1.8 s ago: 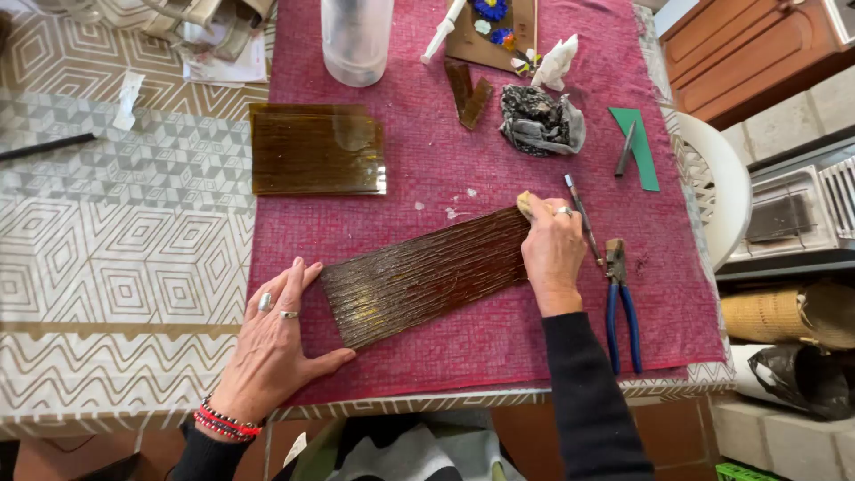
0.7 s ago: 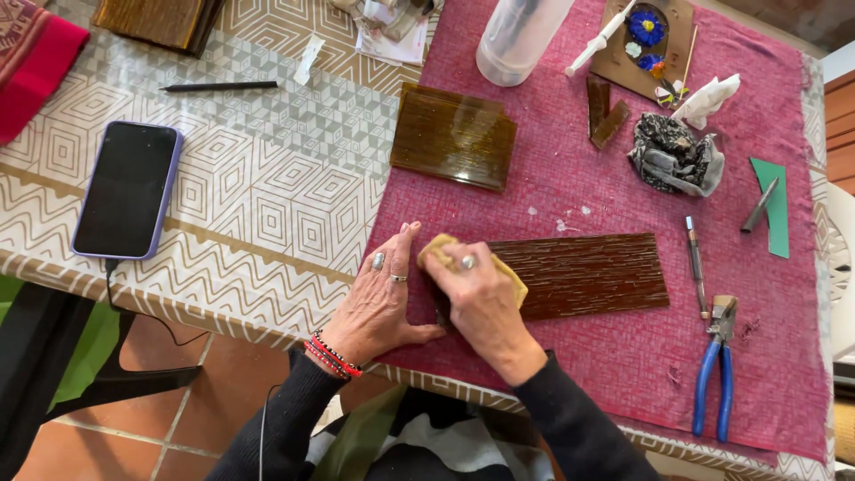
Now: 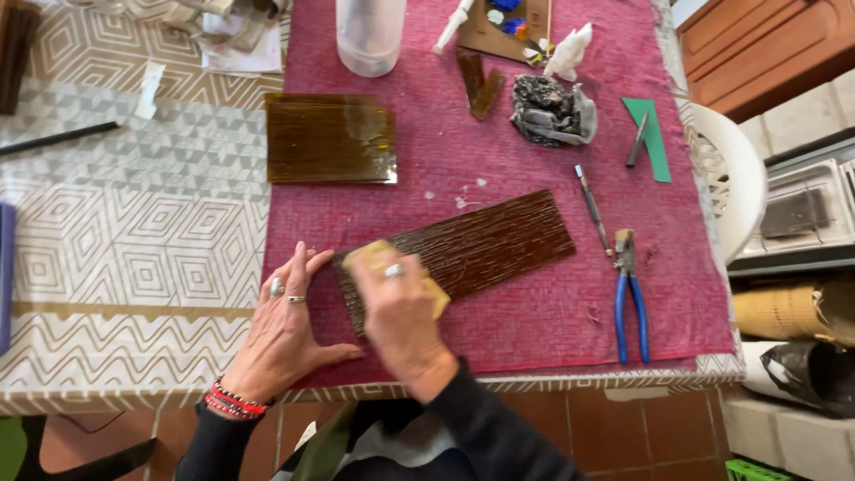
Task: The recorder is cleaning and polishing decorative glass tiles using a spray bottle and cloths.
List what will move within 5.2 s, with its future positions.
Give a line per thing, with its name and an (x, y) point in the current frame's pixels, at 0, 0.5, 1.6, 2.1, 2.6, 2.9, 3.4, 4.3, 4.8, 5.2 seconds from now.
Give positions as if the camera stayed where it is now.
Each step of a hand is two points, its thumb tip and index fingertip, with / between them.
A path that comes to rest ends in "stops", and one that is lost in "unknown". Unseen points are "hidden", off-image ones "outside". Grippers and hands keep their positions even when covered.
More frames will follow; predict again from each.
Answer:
yellow cloth: (394, 271) (539, 179) (546, 156) stops
small clear spray bottle: hidden hidden outside (221, 20) (543, 280) (559, 335) (486, 316) (619, 276) (647, 265) (620, 264)
left hand: (356, 352)/(294, 240) (338, 291)/(273, 192) outside outside (519, 338)/(541, 258) (386, 205)/(393, 187) (190, 122)/(178, 103) (158, 121)/(151, 106) (166, 133)/(194, 142) (160, 125)/(167, 105)
right hand: (386, 279)/(366, 252) (548, 187)/(533, 172) unknown

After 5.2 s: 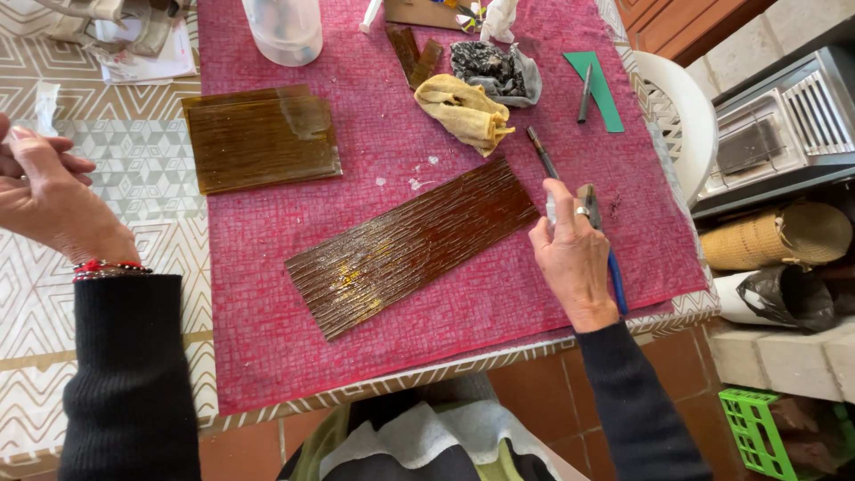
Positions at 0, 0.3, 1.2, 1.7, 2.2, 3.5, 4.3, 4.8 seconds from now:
yellow cloth: (464, 112) (464, 112) (464, 112) (464, 112) (464, 112) (464, 112) (340, 286) (482, 221)
small clear spray bottle: (553, 214) (509, 220) hidden hidden hidden (376, 57) stops
left hand: (18, 138)/(21, 114) (13, 135)/(3, 118) (12, 134)/(3, 118) (19, 131)/(6, 115) (23, 134)/(11, 118) (65, 139)/(54, 124) (333, 353)/(250, 259) (337, 366)/(256, 259)
right hand: (546, 219)/(558, 180) (500, 229)/(505, 189) (415, 266)/(394, 231) (381, 304)/(354, 274) (395, 257)/(372, 224) (405, 107)/(432, 35) (326, 308)/(297, 287) (461, 245)/(445, 228)

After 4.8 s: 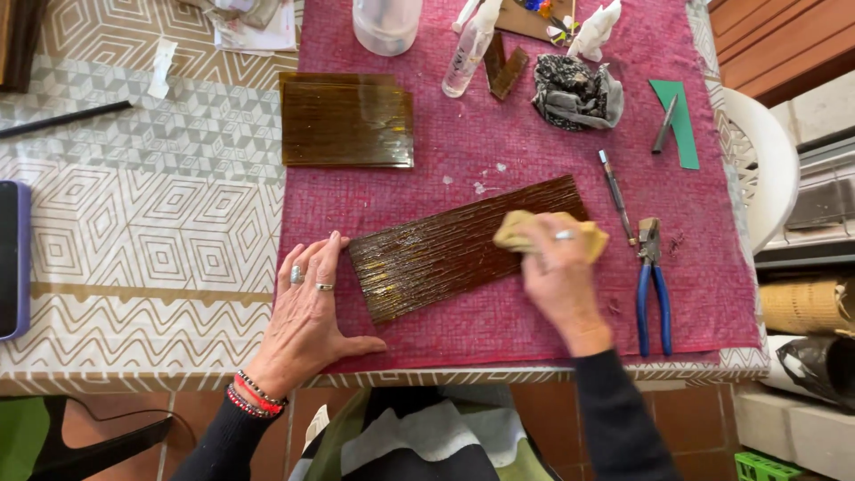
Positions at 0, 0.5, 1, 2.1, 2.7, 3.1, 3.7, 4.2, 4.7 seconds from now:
yellow cloth: (548, 234) (579, 222) (431, 233) (485, 216) (567, 235) (604, 240) (565, 268) (502, 289) (569, 206)
right hand: (522, 253)/(510, 234) (566, 231)/(557, 229) (425, 239)/(412, 234) (457, 215)/(453, 208) (530, 231)/(539, 223) (586, 242)/(590, 245) (552, 264)/(554, 256) (465, 289)/(468, 272) (555, 218)/(541, 210)

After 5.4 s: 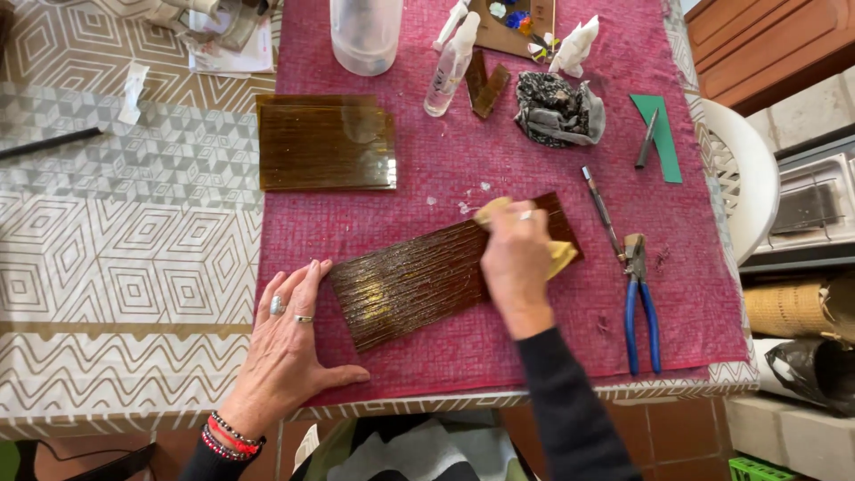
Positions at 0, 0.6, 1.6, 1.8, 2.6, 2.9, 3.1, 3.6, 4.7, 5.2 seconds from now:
yellow cloth: (528, 235) (456, 263) (470, 266) (414, 333) (420, 293) (513, 206) (339, 277) (414, 225) (521, 154) (521, 154)
crumpled white tissue: (574, 48) (574, 48) (574, 48) (574, 48) (574, 48) (574, 48) (574, 48) (574, 48) (567, 46) (601, 45)
left hand: (367, 376)/(311, 258) (368, 377)/(317, 259) (368, 385)/(297, 258) (350, 355)/(285, 251) (294, 341)/(267, 250) (294, 341)/(259, 250) (288, 338)/(244, 252) (324, 345)/(253, 255) (338, 354)/(285, 262) (345, 359)/(294, 265)
right hand: (497, 222)/(487, 213) (428, 269)/(408, 256) (463, 289)/(456, 272) (390, 355)/(376, 328) (439, 291)/(418, 277) (503, 216)/(502, 210) (337, 269)/(329, 256) (415, 242)/(421, 239) (550, 45)/(569, 30) (605, 50)/(640, 27)

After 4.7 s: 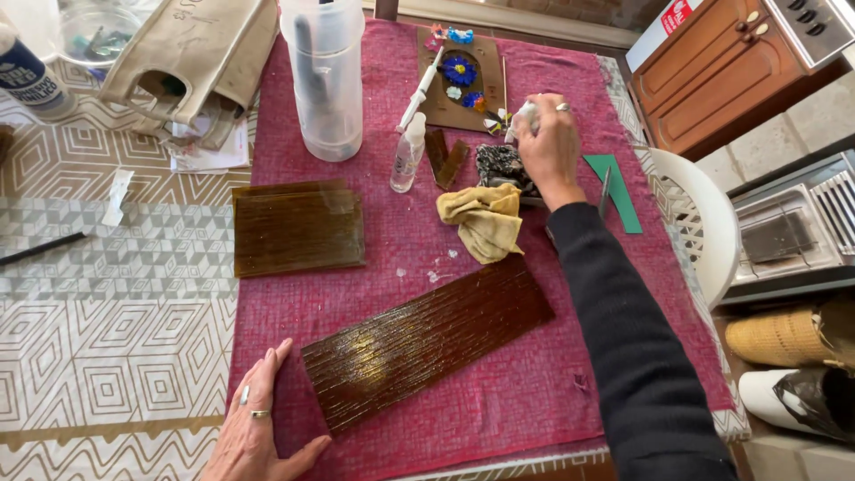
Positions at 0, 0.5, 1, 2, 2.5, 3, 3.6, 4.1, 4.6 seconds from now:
crumpled white tissue: (524, 120) (551, 117) (509, 296) (373, 389) (488, 323) (511, 279) (490, 271) (323, 373) (411, 334)
left hand: (324, 435)/(267, 346) (331, 440)/(276, 349) (344, 441)/(295, 342) (344, 448)/(292, 341) (344, 451)/(293, 344) (341, 452)/(288, 345) (340, 456)/(282, 349) (343, 452)/(275, 348) (345, 460)/(274, 350)
right hand: (505, 124)/(520, 110) (552, 127)/(580, 105) (499, 313)/(502, 293) (394, 389)/(380, 379) (485, 336)/(476, 326) (506, 284)/(504, 273) (489, 277)/(484, 268) (346, 367)/(333, 359) (418, 338)/(413, 328)

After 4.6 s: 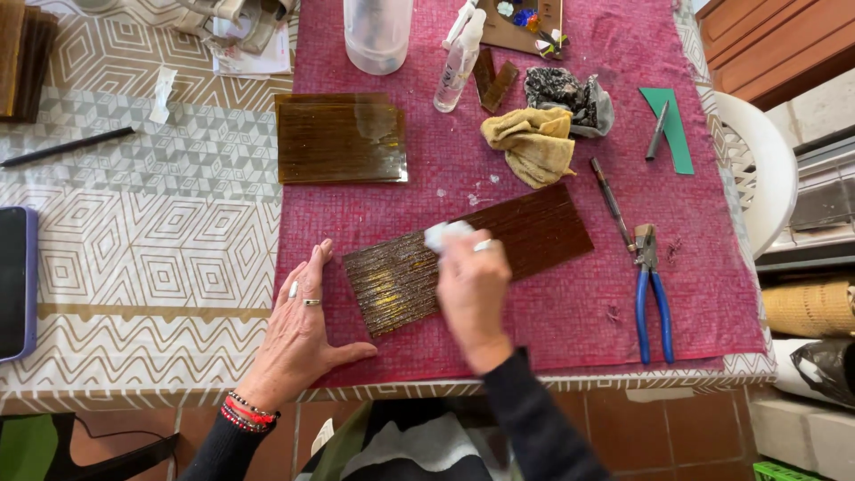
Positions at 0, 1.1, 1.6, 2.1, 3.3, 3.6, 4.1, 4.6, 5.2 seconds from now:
long amber glass tile: (470, 257) (470, 257) (470, 257) (470, 257) (484, 261) (483, 271) (478, 258) stops
crumpled white tissue: (446, 237) (546, 209) (358, 268) (379, 301) (557, 293) (562, 297) (592, 278) (570, 260) (441, 277)
left hand: (375, 351)/(313, 241) (367, 357)/(310, 240) (377, 354)/(312, 235) (378, 353)/(314, 236) (362, 311)/(339, 223) (347, 289)/(362, 257) (365, 329)/(383, 316) (334, 297)/(337, 243) (360, 318)/(327, 222)
right hand: (450, 249)/(445, 238) (544, 223)/(543, 212) (364, 280)/(355, 268) (398, 312)/(384, 299) (580, 292)/(572, 280) (583, 298)/(573, 278) (609, 274)/(610, 268) (573, 266)/(576, 263) (439, 295)/(441, 291)

